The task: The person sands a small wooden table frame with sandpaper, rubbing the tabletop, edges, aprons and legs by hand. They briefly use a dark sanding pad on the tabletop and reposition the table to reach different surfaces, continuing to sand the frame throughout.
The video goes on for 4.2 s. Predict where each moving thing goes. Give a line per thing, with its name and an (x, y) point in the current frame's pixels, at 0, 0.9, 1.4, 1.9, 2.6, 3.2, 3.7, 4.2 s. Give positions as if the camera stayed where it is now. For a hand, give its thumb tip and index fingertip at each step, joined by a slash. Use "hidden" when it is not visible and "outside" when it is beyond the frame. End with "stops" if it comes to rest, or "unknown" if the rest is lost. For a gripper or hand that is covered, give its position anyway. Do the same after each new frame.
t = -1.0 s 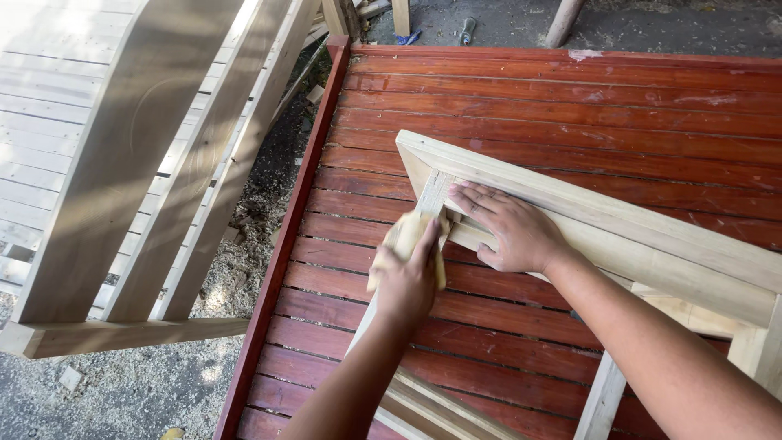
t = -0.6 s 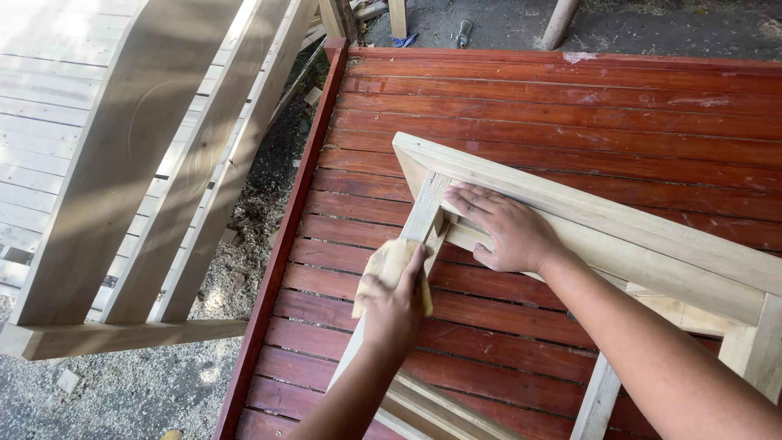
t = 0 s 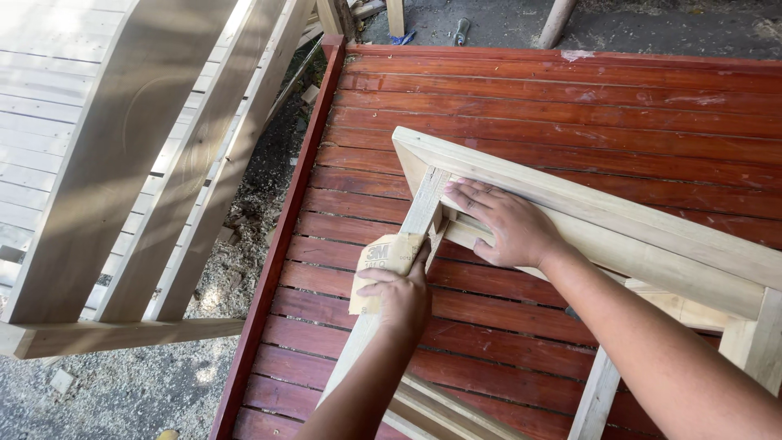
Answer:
pale yellow sandpaper sheet: (389, 271) (418, 242) (398, 284) (365, 359) (355, 380) (381, 331) (397, 287) (389, 290)
left hand: (417, 288)/(417, 255) (426, 267)/(437, 227) (406, 307)/(415, 270) (378, 398)/(390, 372) (371, 409)/(383, 377) (385, 346)/(385, 309) (398, 303)/(401, 264) (388, 303)/(379, 269)

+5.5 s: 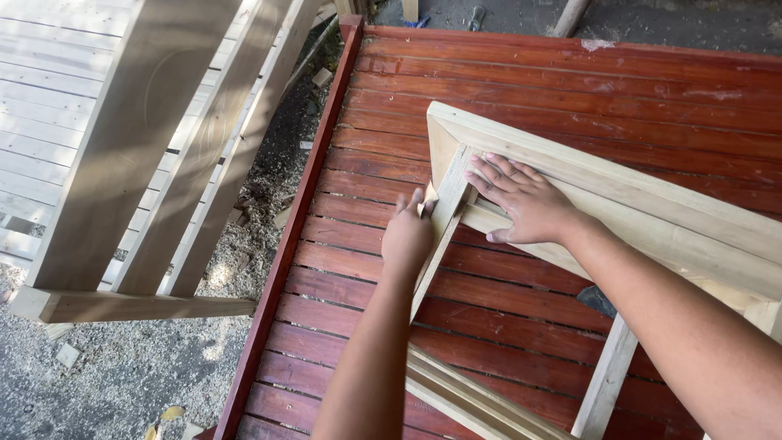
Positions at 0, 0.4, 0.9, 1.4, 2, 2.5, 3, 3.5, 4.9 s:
pale yellow sandpaper sheet: (426, 202) (388, 312) (377, 307) (384, 299) (384, 272) (388, 296) (385, 303) (375, 302) (402, 237)
left hand: (425, 200)/(410, 181) (386, 328)/(395, 281) (409, 306)/(412, 259) (413, 284)/(407, 243) (413, 268)/(398, 232) (429, 286)/(413, 241) (427, 285)/(411, 244) (403, 274)/(390, 234) (448, 237)/(434, 195)

